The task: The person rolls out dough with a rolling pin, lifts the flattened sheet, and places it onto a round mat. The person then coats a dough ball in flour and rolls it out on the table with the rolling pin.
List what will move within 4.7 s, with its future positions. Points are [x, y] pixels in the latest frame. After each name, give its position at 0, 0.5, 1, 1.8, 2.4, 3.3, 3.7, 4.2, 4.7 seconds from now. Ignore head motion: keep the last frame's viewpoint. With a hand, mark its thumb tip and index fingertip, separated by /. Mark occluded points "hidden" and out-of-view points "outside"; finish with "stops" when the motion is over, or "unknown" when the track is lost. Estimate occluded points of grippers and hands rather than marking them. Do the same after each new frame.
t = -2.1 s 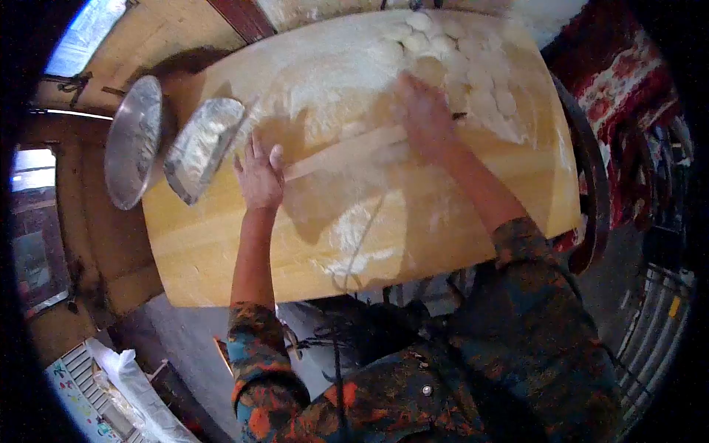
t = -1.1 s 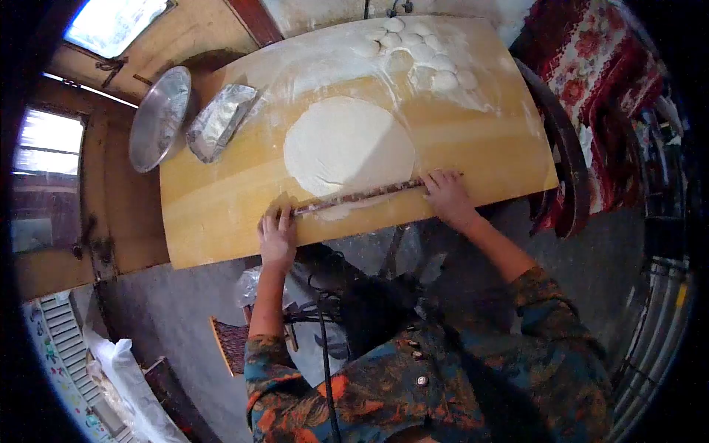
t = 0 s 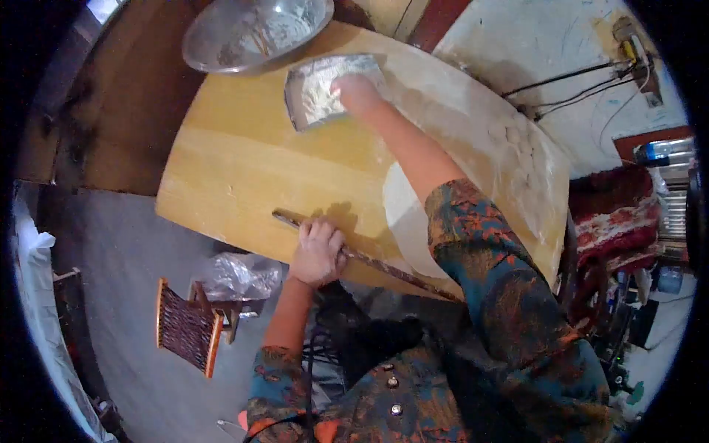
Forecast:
long wooden rolling pin: [371, 261] [384, 267] [389, 266] [396, 264] [397, 260] [443, 255] [437, 233] [445, 240] [424, 251]
flat round dough sheet: [410, 219] [410, 219] [410, 219] [410, 219] [410, 219] [410, 219] [427, 210] [448, 209] [440, 212]
left hand: [342, 256]/[340, 239] [344, 253]/[341, 238] [343, 253]/[340, 238] [346, 253]/[345, 239] [342, 251]/[341, 239] [414, 230]/[422, 216] [403, 248]/[384, 238] [429, 234]/[448, 221] [400, 252]/[420, 238]
right hand: [340, 97]/[332, 91] [477, 170]/[471, 160] [493, 163]/[487, 153] [461, 254]/[453, 244] [475, 252]/[465, 245] [456, 275]/[460, 256] [447, 277]/[446, 256] [454, 269]/[460, 248] [435, 275]/[434, 260]

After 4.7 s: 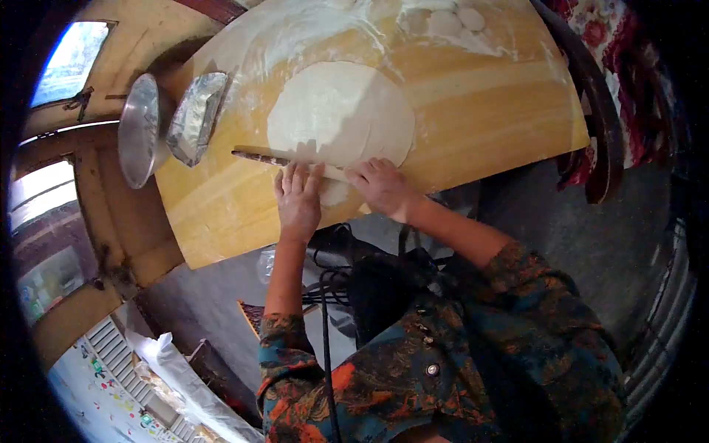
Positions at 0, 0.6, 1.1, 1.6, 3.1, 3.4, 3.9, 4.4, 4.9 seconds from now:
long wooden rolling pin: [332, 173] [342, 136] [344, 123] [375, 184] [314, 70] [351, 146] [311, 131] [308, 141] [338, 109]
flat round dough sheet: [341, 121] [338, 106] [340, 99] [360, 153] [307, 57] [320, 89] [320, 92] [320, 86] [327, 72]
left hand: [311, 189]/[319, 165] [310, 156]/[278, 128] [313, 129]/[282, 101] [341, 209]/[345, 187] [260, 123]/[244, 111] [292, 194]/[276, 178] [295, 152]/[278, 157] [298, 153]/[291, 122] [319, 115]/[321, 101]
right hand: [360, 187]/[350, 173] [359, 151]/[350, 132] [372, 133]/[358, 119] [392, 202]/[382, 172] [386, 52]/[381, 30] [430, 128]/[427, 107] [386, 152]/[376, 133] [381, 166]/[360, 148] [365, 120]/[351, 104]

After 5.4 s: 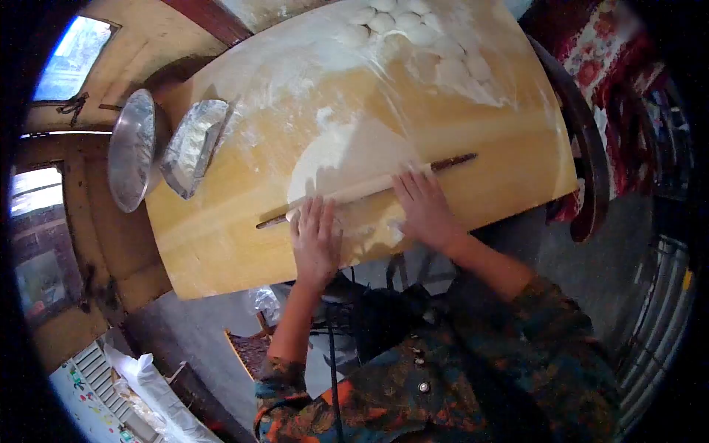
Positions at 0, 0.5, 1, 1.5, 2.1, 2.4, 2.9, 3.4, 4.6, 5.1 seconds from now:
long wooden rolling pin: [366, 188] [363, 185] [313, 75] [360, 194] [325, 197] [325, 197] [347, 170] [379, 216] [320, 87] [359, 181]
flat round dough sheet: [356, 166] [350, 162] [314, 77] [341, 147] [345, 160] [348, 154] [353, 131] [366, 185] [322, 89] [342, 146]
left hand: [338, 232]/[331, 203] [330, 217]/[313, 184] [255, 118]/[241, 105] [288, 234]/[272, 217] [314, 215]/[301, 219] [334, 200]/[328, 178] [347, 146]/[334, 117] [342, 233]/[348, 216] [262, 120]/[248, 105] [289, 220]/[270, 202]
right hand: [399, 216]/[395, 178] [404, 192]/[394, 160] [382, 67]/[376, 45] [427, 192]/[424, 166] [390, 236]/[378, 215] [388, 237]/[374, 218] [377, 199]/[370, 173] [415, 221]/[402, 203] [382, 77]/[377, 53] [424, 178]/[425, 150]

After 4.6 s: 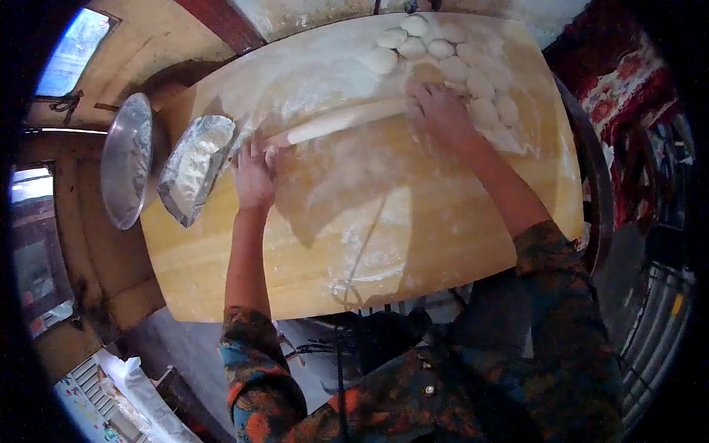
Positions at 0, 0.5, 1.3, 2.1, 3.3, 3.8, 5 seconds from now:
long wooden rolling pin: [343, 119] [377, 227] [344, 272] [378, 220] [383, 245] [333, 117] [334, 240]
flat round dough sheet: [343, 119] [365, 192] [367, 217] [385, 196] [376, 232] [333, 118] [354, 191]
left hand: [274, 149]/[259, 129] [299, 260]/[280, 241] [327, 267]/[318, 265] [367, 185]/[360, 159] [343, 272]/[322, 238] [273, 163]/[254, 143] [318, 235]/[309, 234]
right hand: [412, 115]/[409, 86] [443, 226]/[448, 198] [403, 308]/[396, 289] [389, 249]/[389, 224] [418, 251]/[411, 219] [401, 113]/[402, 86] [398, 280]/[388, 260]

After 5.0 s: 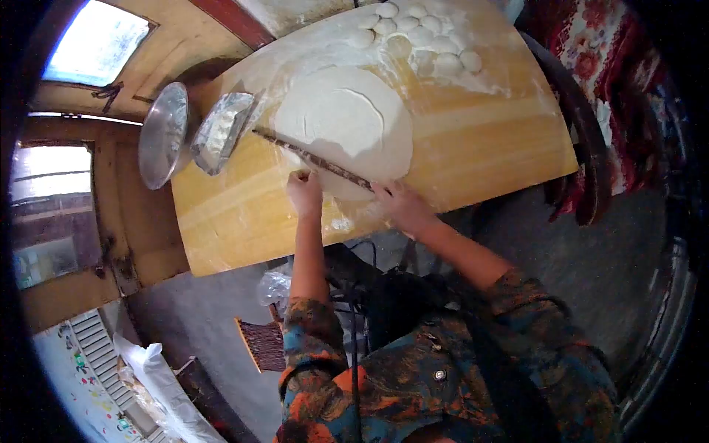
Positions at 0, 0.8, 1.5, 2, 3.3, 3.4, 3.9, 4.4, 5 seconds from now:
long wooden rolling pin: [328, 166] [349, 126] [377, 190] [365, 170] [373, 216] [375, 229] [347, 191] [344, 203] [360, 158]
flat round dough sheet: [345, 131] [350, 102] [368, 164] [356, 153] [355, 158] [355, 158] [357, 161] [360, 156] [361, 125]
left hand: [318, 171]/[312, 173] [332, 97]/[329, 84] [361, 206]/[349, 179] [330, 185]/[319, 159] [309, 243]/[298, 226] [308, 247]/[297, 231] [331, 208]/[317, 210] [348, 215]/[348, 191] [334, 153]/[334, 135]
right hand: [388, 203]/[376, 183] [374, 147]/[367, 130] [390, 188]/[388, 157] [391, 165]/[380, 137] [447, 210]/[440, 192] [446, 220]/[437, 207] [413, 231]/[402, 212] [413, 239]/[396, 224] [388, 182]/[380, 162]

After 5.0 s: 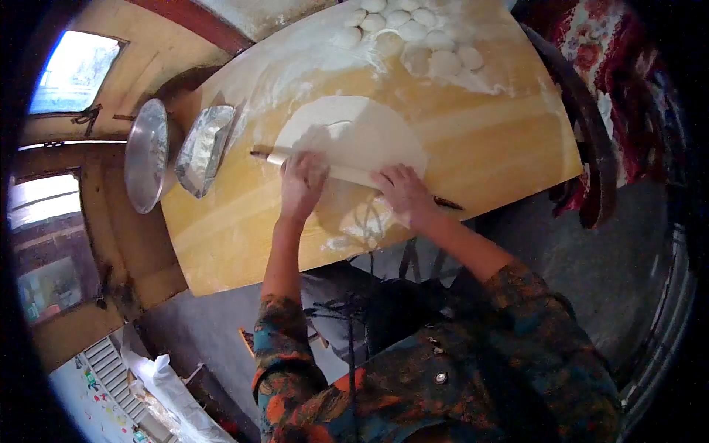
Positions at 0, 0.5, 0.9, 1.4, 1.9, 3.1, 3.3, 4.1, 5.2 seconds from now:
long wooden rolling pin: [353, 175] [363, 192] [347, 156] [315, 82] [346, 164] [318, 201] [317, 202] [318, 203] [367, 179]
flat round dough sheet: [352, 142] [347, 172] [336, 146] [314, 82] [333, 138] [345, 172] [349, 178] [347, 164] [358, 159]
left hand: [325, 170]/[323, 151] [324, 230]/[318, 204] [307, 170]/[287, 146] [267, 124]/[250, 109] [281, 202]/[262, 190] [286, 204]/[279, 208] [321, 199]/[309, 178] [336, 207]/[334, 176] [328, 214]/[319, 186]
right hand: [385, 198]/[375, 178] [400, 208]/[392, 173] [378, 140]/[369, 111] [383, 71]/[377, 49] [429, 151]/[425, 126] [369, 254]/[367, 243] [367, 254]/[364, 241] [380, 261]/[371, 246] [406, 194]/[403, 161]

